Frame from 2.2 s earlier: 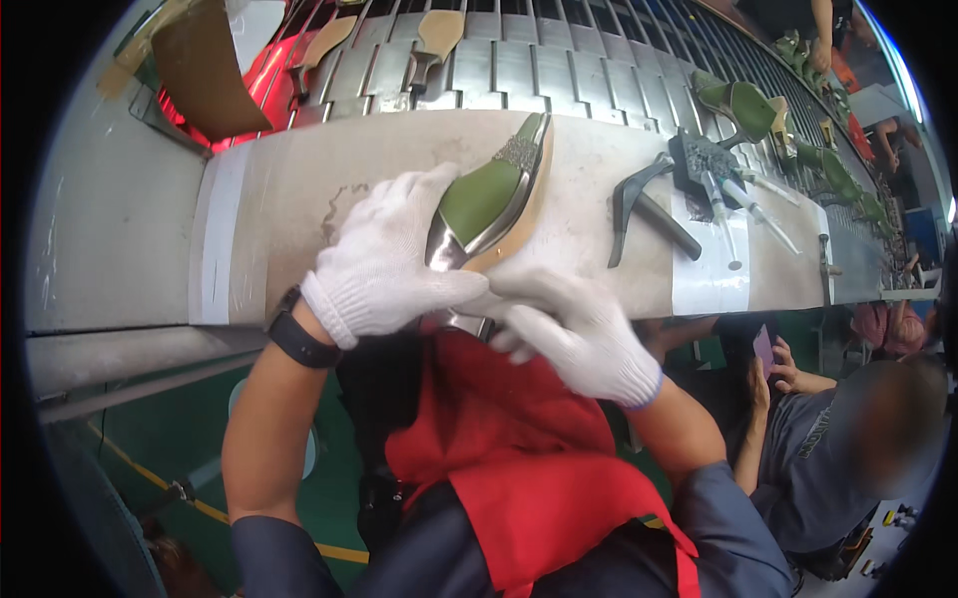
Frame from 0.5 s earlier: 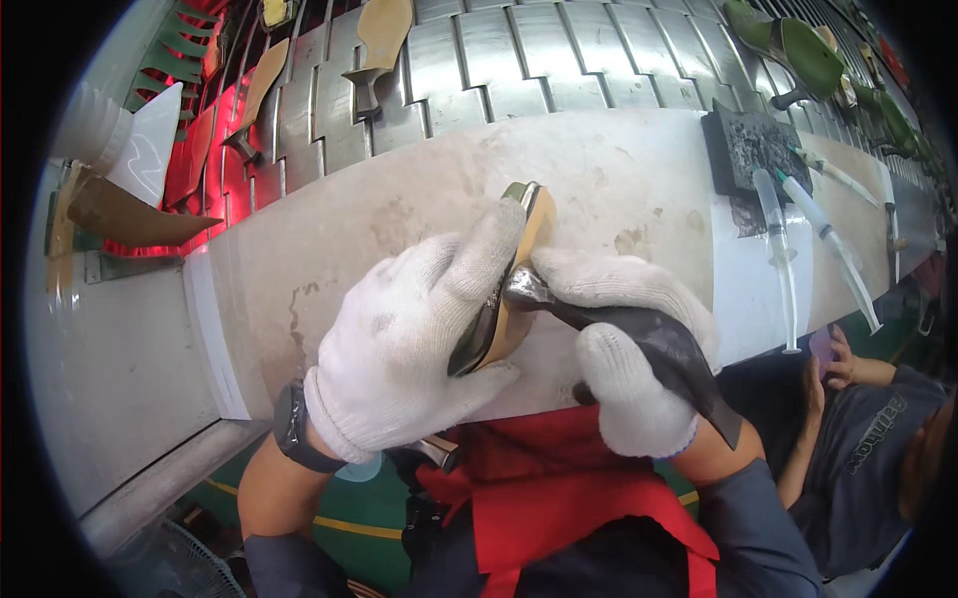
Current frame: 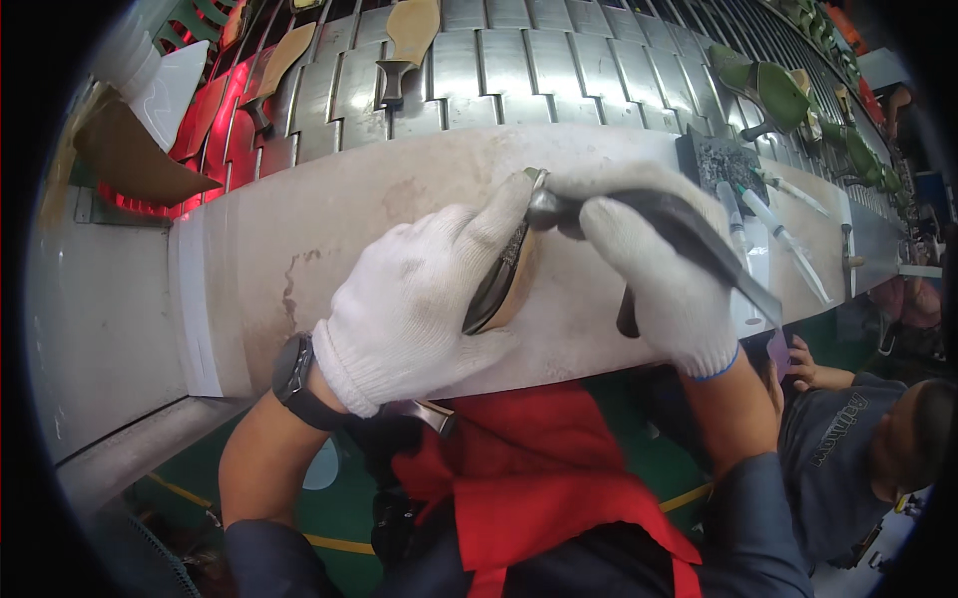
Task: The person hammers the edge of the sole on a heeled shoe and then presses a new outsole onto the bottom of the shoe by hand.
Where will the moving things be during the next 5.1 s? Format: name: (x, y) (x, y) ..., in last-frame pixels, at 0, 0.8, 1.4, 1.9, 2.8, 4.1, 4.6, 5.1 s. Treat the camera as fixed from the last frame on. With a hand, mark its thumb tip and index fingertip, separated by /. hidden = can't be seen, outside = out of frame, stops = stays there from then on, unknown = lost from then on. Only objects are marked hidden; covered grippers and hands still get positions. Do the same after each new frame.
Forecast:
green heeled shoe with silver trim: (497, 284) (493, 287) (497, 292) (465, 284) (462, 289) (486, 253) (468, 250) (367, 401)
black cobbler's hammer: (659, 224) (654, 208) (618, 309) (552, 402) (507, 426) (616, 317) (610, 179) (703, 522)
left hand: (487, 323)/(520, 182) (481, 314)/(510, 176) (488, 317)/(517, 184) (477, 306)/(488, 189) (440, 275)/(447, 230) (504, 286)/(468, 212) (481, 282)/(445, 191) (464, 431)/(364, 286)
right hand: (584, 215)/(564, 181) (577, 202)/(563, 180) (543, 299)/(525, 256) (507, 369)/(509, 326) (467, 411)/(458, 368) (541, 301)/(528, 257) (557, 149)/(542, 150) (628, 536)/(607, 434)

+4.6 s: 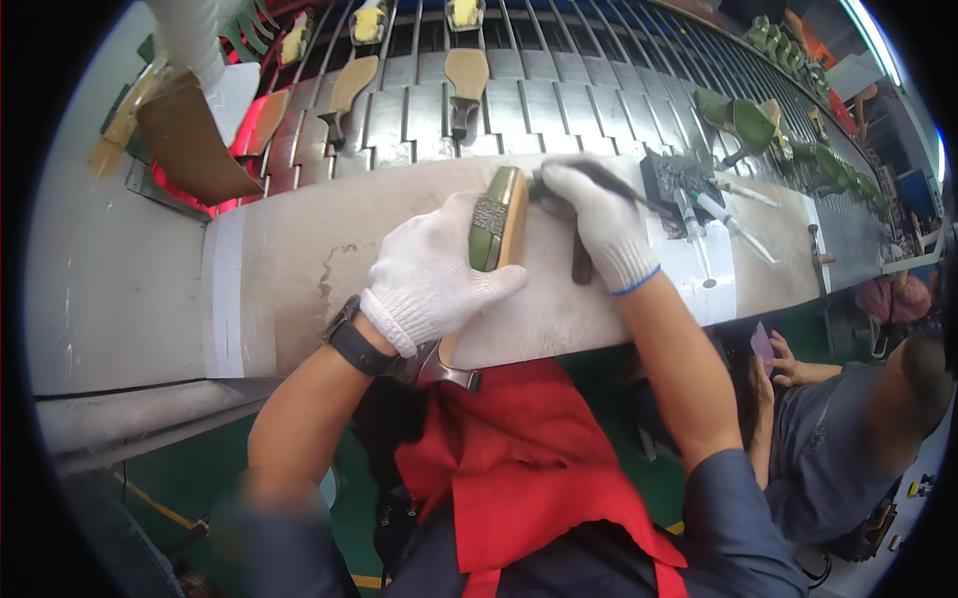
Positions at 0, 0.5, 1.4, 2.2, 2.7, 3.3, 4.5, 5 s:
green heeled shoe with silver trim: (491, 242) (459, 265) (402, 297) (399, 299) (401, 298) (409, 304) (411, 307) (404, 297)
black cobbler's hammer: (596, 191) (686, 330) (549, 361) (521, 328) (536, 417) (524, 371) (443, 198) (492, 241)
left hand: (501, 266)/(474, 199) (508, 314)/(476, 178) (475, 359)/(425, 317) (462, 355)/(427, 326) (448, 352)/(436, 328) (443, 357)/(430, 341) (470, 360)/(443, 351) (450, 352)/(438, 345)
right hand: (555, 170)/(544, 173) (637, 348)/(604, 266) (516, 359)/(503, 339) (497, 370)/(469, 316) (499, 429)/(477, 413) (499, 387)/(480, 344) (409, 237)/(425, 246) (461, 282)/(462, 280)

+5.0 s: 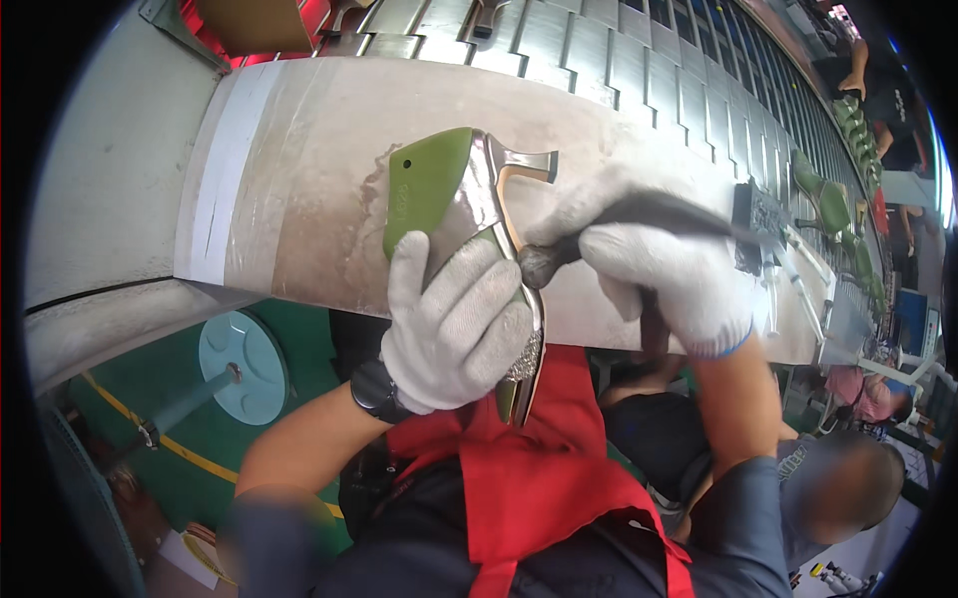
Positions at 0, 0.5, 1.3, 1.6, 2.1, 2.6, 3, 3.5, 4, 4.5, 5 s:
green heeled shoe with silver trim: (467, 232) (471, 226) (472, 224) (443, 252) (550, 234) (697, 77) (718, 90) stops
black cobbler's hammer: (644, 221) (656, 325) (651, 359) (654, 224) (680, 256) stops
green shoe upper on last: hidden hidden hidden outside outside outside outside outside outside outside (407, 116)
tan outsole with heel: (486, 15) (486, 15) (486, 15) (486, 15) (486, 15) (486, 15) outside (759, 104) (732, 97) (723, 104) (736, 116)
left hand: (518, 320)/(522, 315) (516, 297)/(519, 284) (528, 316)/(528, 295) (499, 369)/(382, 259) (450, 239)/(440, 166) (504, 264)/(498, 203) (526, 46)/(479, 32) (621, 146)/(626, 124) outside outside (340, 189)/(276, 113)
right hand: (590, 254)/(571, 244) (598, 320)/(586, 278) (603, 355)/(601, 319) (641, 283)/(639, 249) (663, 277)/(600, 222) (707, 86)/(727, 91) (616, 108)/(609, 107) (658, 104)/(670, 86) (635, 109)/(639, 89) (621, 97)/(613, 87) (640, 83)/(626, 78)

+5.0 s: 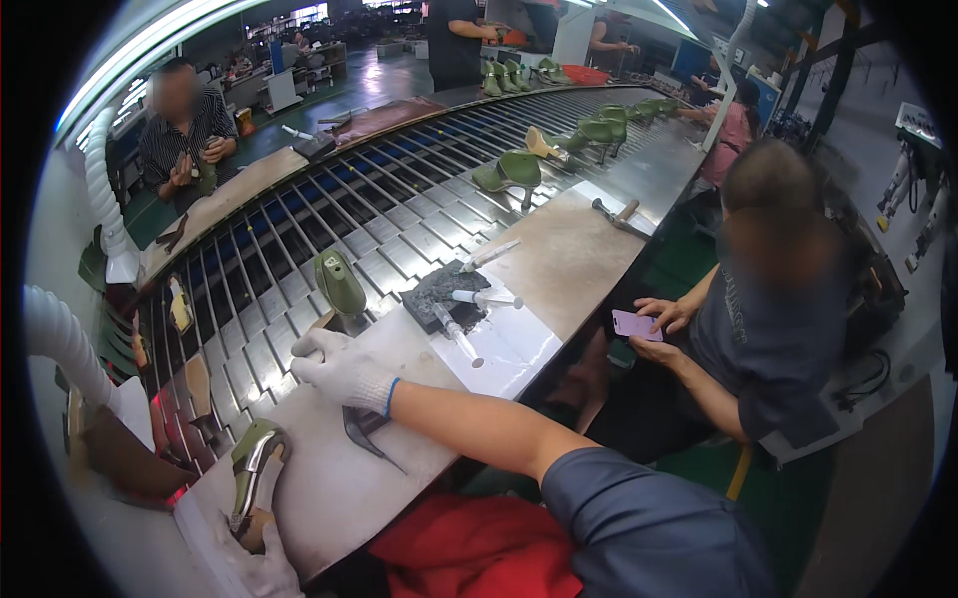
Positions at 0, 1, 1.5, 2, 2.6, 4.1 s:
green shoe upper on last: (254, 475) (262, 478) (256, 485) (221, 537) (280, 539) (280, 565)
tan outsole with heel: (317, 329) (306, 422) (276, 444) (325, 453) (384, 565) outside
left hand: (270, 522)/(217, 509) (278, 520)/(225, 515) (275, 525)/(223, 518) (222, 542)/(191, 525) (248, 528)/(221, 491) outside/(258, 540)
right hand: (294, 364)/(301, 356) (364, 480)/(351, 458) (298, 459)/(320, 477) (400, 483)/(389, 471) (416, 561)/(395, 543) outside/(342, 597)

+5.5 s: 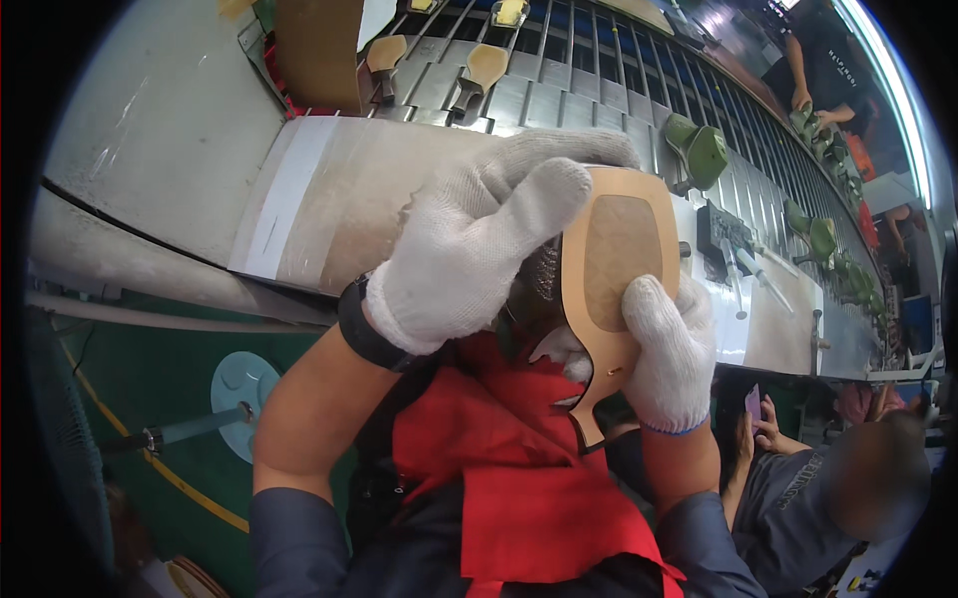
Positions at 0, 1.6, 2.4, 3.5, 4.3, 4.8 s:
green shoe upper on last: (542, 272) (433, 313) (571, 262) (460, 279) (440, 260) (453, 261)
tan outsole with heel: (614, 284) (386, 378) (513, 353) (480, 342) (449, 337) (440, 307)
left hand: (578, 163)/(616, 151) (375, 313)/(331, 268) (379, 213)/(451, 232) (409, 196)/(494, 236) (393, 177)/(475, 222) (410, 158)/(444, 168)
right hand: (636, 274)/(583, 264) (424, 415)/(453, 413) (562, 302)/(575, 203) (505, 364)/(492, 302) (470, 315)/(448, 257) (482, 253)/(484, 211)

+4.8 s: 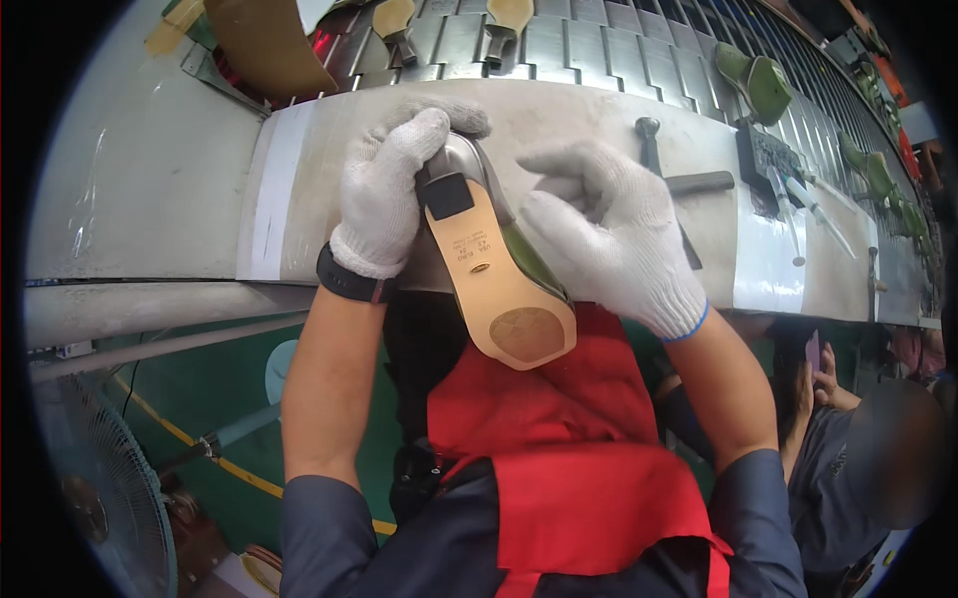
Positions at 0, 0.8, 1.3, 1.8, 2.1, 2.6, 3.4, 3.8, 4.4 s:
green shoe upper on last: (501, 224) (517, 254) (528, 247) (519, 246) (472, 230) (484, 240) (502, 231) (485, 242) (485, 237)
tan outsole with heel: (494, 277) (556, 254) (568, 247) (561, 247) (511, 283) (503, 299) (505, 303) (507, 336) (513, 336)
left hand: (433, 119)/(473, 123) (540, 97)/(558, 106) (553, 96)/(562, 109) (542, 92)/(558, 107) (484, 201)/(484, 121) (494, 335)/(464, 264) (504, 344)/(481, 240) (493, 297)/(464, 201) (489, 282)/(471, 191)
right hand: (533, 212)/(528, 165) (525, 187)/(530, 153) (540, 184)/(551, 159) (535, 201)/(543, 180) (537, 311)/(545, 238) (535, 270)/(519, 180) (543, 283)/(532, 241) (545, 277)/(542, 266) (544, 274)/(540, 248)

